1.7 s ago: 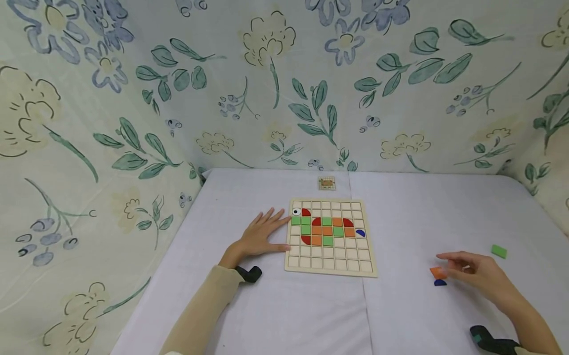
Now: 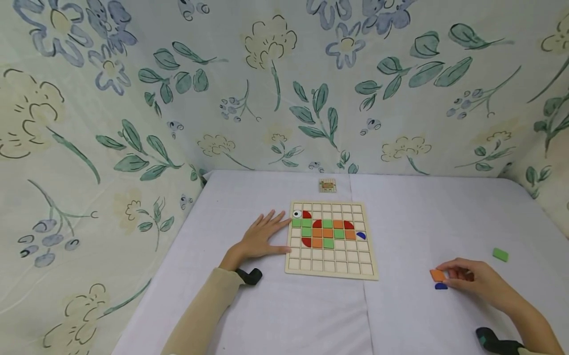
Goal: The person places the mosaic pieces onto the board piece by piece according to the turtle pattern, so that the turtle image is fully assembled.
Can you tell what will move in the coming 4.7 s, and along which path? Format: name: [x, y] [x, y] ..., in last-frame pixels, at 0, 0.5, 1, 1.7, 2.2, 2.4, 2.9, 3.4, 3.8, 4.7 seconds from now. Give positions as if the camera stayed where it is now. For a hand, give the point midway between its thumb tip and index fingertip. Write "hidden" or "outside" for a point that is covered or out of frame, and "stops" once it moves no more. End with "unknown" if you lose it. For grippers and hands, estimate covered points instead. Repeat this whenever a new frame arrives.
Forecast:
orange square tile: [437, 276] [433, 267] [407, 256] [360, 244] [344, 244] stops
right hand: [447, 278] [443, 271] [415, 259] [367, 247] [351, 247] [349, 247] [347, 246] [357, 240] [392, 234] [478, 242]

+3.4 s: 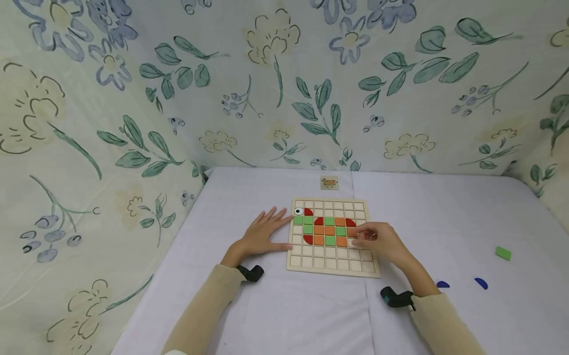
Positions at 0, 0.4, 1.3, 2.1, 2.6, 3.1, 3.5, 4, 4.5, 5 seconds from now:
green square tile: [503, 253] [503, 253] [503, 253] [503, 253] [505, 252] [504, 253] [504, 252] [503, 251] [485, 238] [440, 229]
right hand: [359, 238] [395, 233] [482, 241] [514, 251] [519, 256] [517, 257] [515, 256] [514, 253] [491, 241] [446, 232]

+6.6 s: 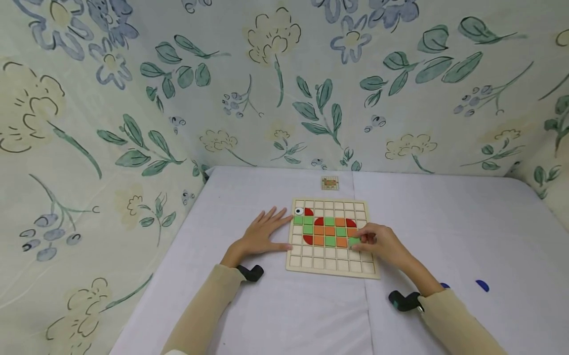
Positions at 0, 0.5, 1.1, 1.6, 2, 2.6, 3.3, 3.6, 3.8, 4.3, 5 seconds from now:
blue semicircle tile: [445, 286] [445, 286] [445, 286] [445, 286] [445, 286] [445, 286] [444, 285] [443, 285] [441, 284] [419, 269] [345, 252]
right hand: [359, 245] [358, 245] [358, 244] [386, 243] [429, 257] [450, 281] [448, 288] [447, 288] [446, 287] [423, 272] [349, 255]

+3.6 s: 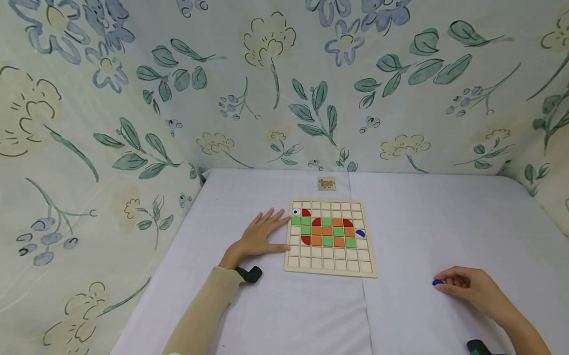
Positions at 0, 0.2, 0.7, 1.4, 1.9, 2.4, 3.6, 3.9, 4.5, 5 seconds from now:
blue semicircle tile: [438, 282] [437, 281] [415, 266] [342, 251] [318, 249] stops
right hand: [442, 285] [441, 283] [418, 269] [346, 254] [321, 253] [319, 255] [319, 255] [319, 254] [372, 240] [439, 252]

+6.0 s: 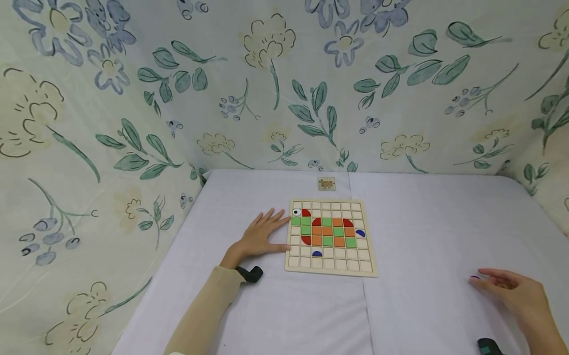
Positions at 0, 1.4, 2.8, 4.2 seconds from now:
blue semicircle tile: [476, 278] [478, 279] [390, 246] hidden
right hand: [485, 278] [485, 280] [394, 248] unknown

